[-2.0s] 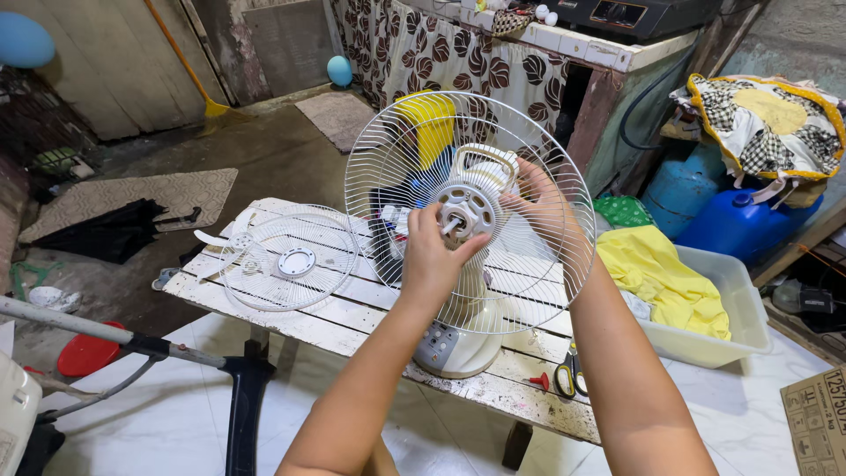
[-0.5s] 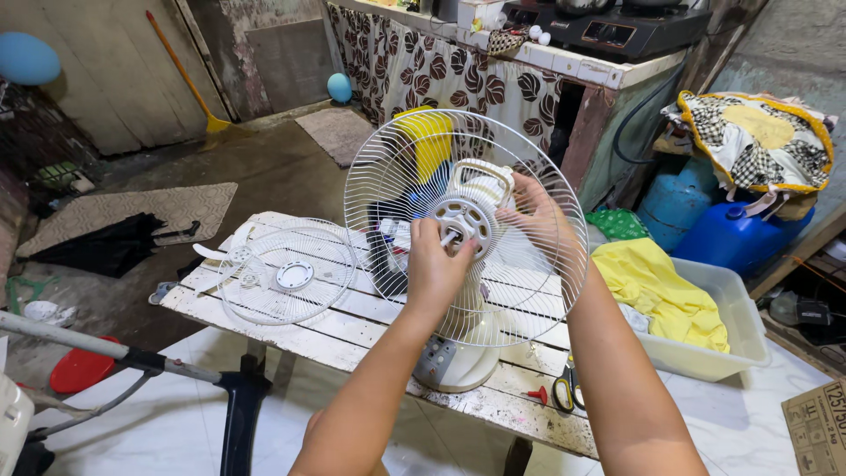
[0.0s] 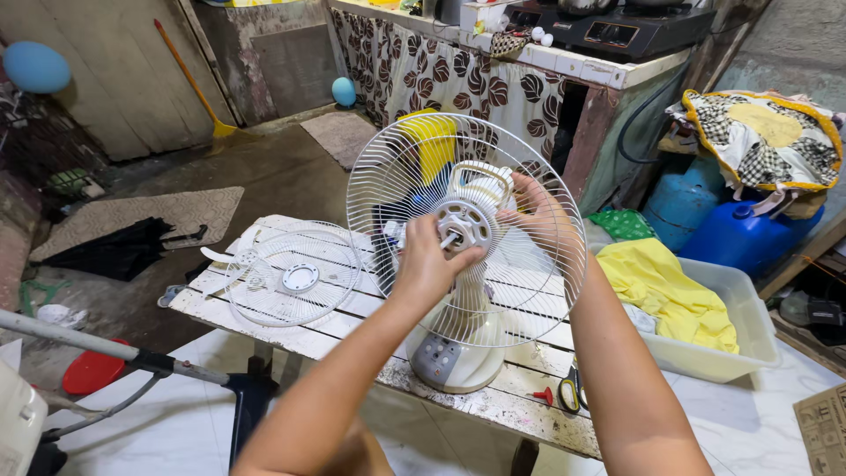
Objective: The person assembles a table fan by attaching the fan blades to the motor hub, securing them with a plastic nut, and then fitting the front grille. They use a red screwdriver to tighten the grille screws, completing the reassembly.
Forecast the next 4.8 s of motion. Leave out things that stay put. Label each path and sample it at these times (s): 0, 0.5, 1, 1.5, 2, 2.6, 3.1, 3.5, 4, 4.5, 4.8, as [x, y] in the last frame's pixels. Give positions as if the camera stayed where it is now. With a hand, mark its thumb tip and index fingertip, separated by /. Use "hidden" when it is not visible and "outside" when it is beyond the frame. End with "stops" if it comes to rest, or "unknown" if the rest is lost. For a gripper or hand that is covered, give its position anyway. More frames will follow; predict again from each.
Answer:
left hand: [477, 254]/[437, 220] [463, 250]/[457, 219] [464, 251]/[450, 226] [480, 233]/[438, 230] [468, 250]/[470, 227] [475, 248]/[445, 231] [470, 258]/[453, 216] [475, 238]/[440, 230] [468, 250]/[453, 208] [471, 238]/[435, 233] [474, 239]/[442, 231]

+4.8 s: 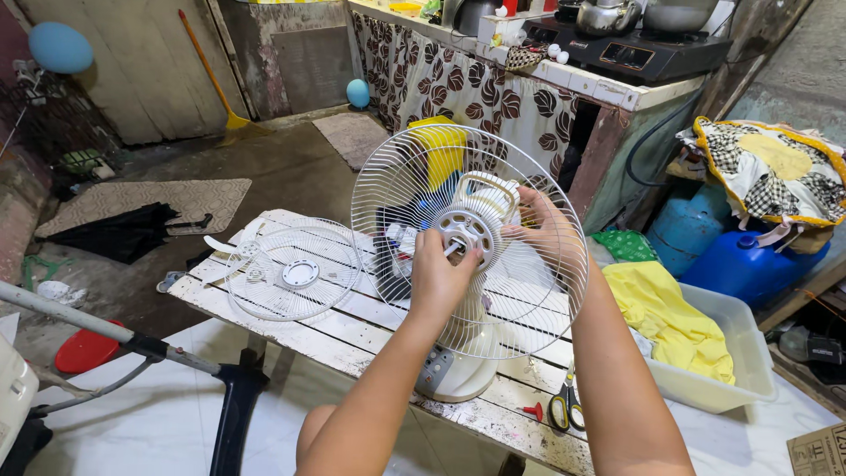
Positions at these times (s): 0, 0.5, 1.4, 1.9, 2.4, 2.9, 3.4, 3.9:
left hand: [479, 252]/[447, 242] [457, 254]/[465, 236] [476, 244]/[443, 250] [475, 264]/[451, 249] [469, 272]/[445, 243] [479, 264]/[444, 246] [470, 272]/[446, 244] [480, 270]/[444, 239]

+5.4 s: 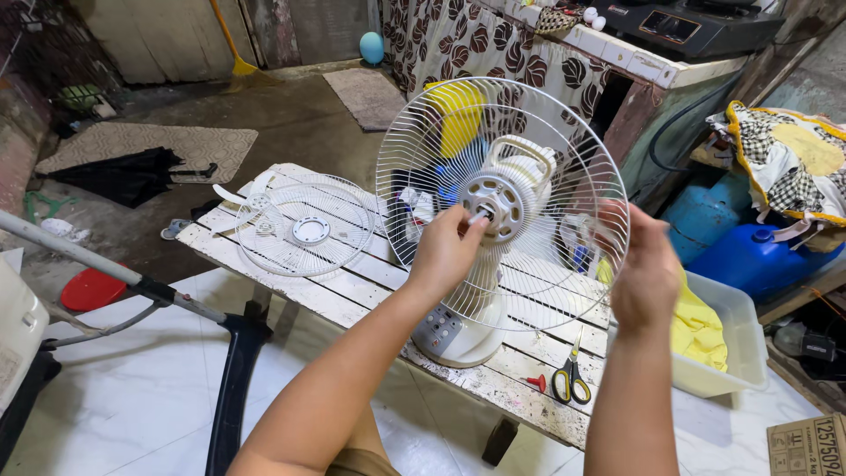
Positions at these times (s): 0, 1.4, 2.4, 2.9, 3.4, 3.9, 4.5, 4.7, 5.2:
five-bladed plastic fan propeller: [258, 204] [258, 204] [256, 198] [252, 190] [202, 165] [239, 187] [385, 227] [428, 231] [431, 241]
round white front wire grille: [311, 230] [323, 234] [309, 183] [314, 200] [317, 227] [322, 234] stops
white plastic blade cap nut: hidden hidden hidden hidden hidden hidden [329, 279] [361, 266] hidden
left hand: [486, 220]/[472, 225] [321, 275]/[301, 275] [287, 220]/[267, 207] [270, 213]/[264, 210] [197, 218]/[196, 218] [223, 261]/[232, 256] [332, 259]/[338, 255] [382, 249]/[378, 237] [442, 277]/[425, 208]
right hand: [660, 223]/[620, 204] [355, 276]/[357, 266] [333, 260]/[313, 237] [343, 267]/[320, 249] [345, 275]/[328, 262] [319, 233]/[347, 200] [405, 252]/[409, 223] [441, 258]/[441, 236] [443, 267]/[451, 247]

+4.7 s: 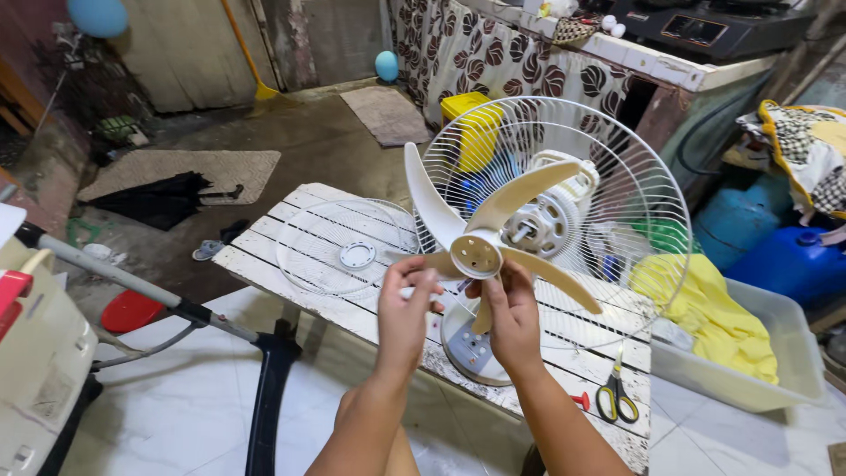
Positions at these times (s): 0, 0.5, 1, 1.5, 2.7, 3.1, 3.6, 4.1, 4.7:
white table fan with rear wire grille: [542, 247] [542, 247] [542, 247] [517, 248] [514, 245] [529, 246] [543, 248] stops
five-bladed plastic fan propeller: [477, 255] [480, 265] [483, 248] [500, 240] [490, 222] [520, 235] stops
white plastic blade cap nut: [408, 291] hidden hidden hidden hidden hidden [492, 274] [521, 262] [520, 240]
left hand: [429, 273]/[423, 261] [490, 300]/[471, 232] [493, 279]/[472, 223] [506, 273]/[489, 207] [484, 253]/[478, 190] [523, 272]/[492, 204] [508, 272]/[499, 253] [519, 287]/[514, 249] [526, 256]/[509, 234]
right hand: [489, 281]/[487, 258] [491, 289]/[500, 270] [651, 309]/[695, 303] [623, 296]/[647, 257] [567, 308]/[600, 265] [642, 285]/[660, 246] [547, 310]/[557, 285] [540, 268]/[534, 261] [562, 265]/[560, 248]

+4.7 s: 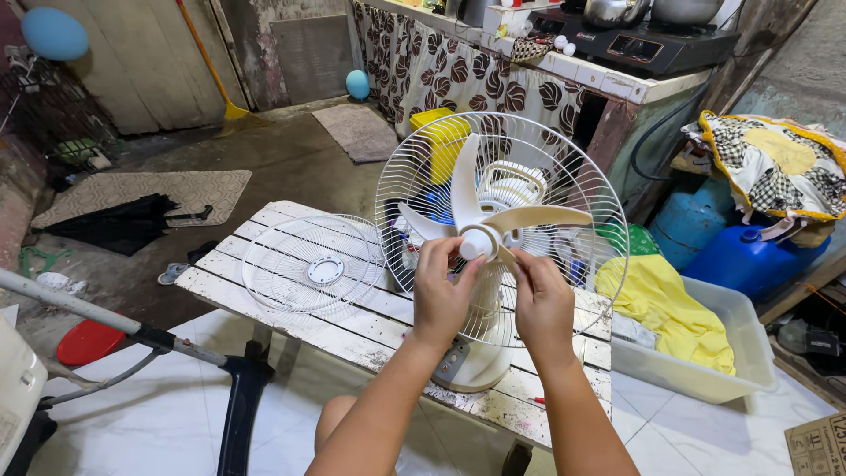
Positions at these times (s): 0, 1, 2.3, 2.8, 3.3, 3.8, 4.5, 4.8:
five-bladed plastic fan propeller: [480, 241] [477, 242] [476, 243] [480, 244] [464, 306] stops
white plastic blade cap nut: [475, 245] [473, 243] [457, 261] hidden hidden hidden outside outside
left hand: [481, 260]/[464, 240] [474, 263]/[481, 244] [469, 256]/[451, 229] [451, 270]/[447, 245] [430, 280]/[424, 251] [366, 317]/[360, 293] [406, 458]/[408, 433] outside
right hand: [516, 268]/[513, 251] [512, 266]/[510, 249] [511, 266]/[509, 250] [513, 272]/[516, 253] [493, 289]/[485, 276] [398, 344]/[382, 335] [435, 466]/[426, 455] outside

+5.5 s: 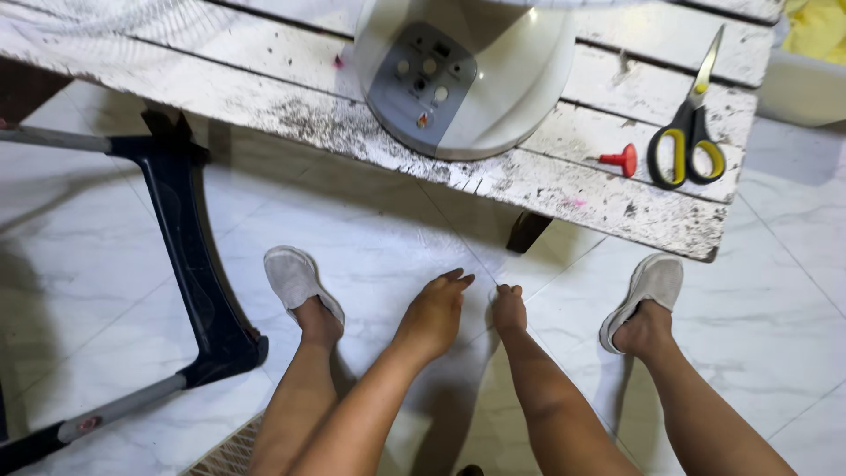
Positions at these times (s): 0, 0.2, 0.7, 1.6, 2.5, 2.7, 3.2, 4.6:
white table fan with rear wire grille: [469, 66] [469, 66] [469, 66] outside outside outside outside hidden
white plastic blade cap nut: [498, 296] [475, 284] [465, 349] hidden hidden hidden hidden hidden
left hand: [457, 296]/[470, 278] [456, 284]/[463, 261] [467, 248]/[469, 203] unknown
right hand: [495, 294]/[497, 284] [474, 288]/[484, 274] [503, 242]/[499, 208] [751, 50]/outside [695, 59]/outside [691, 63]/outside [681, 65]/[694, 2] unknown

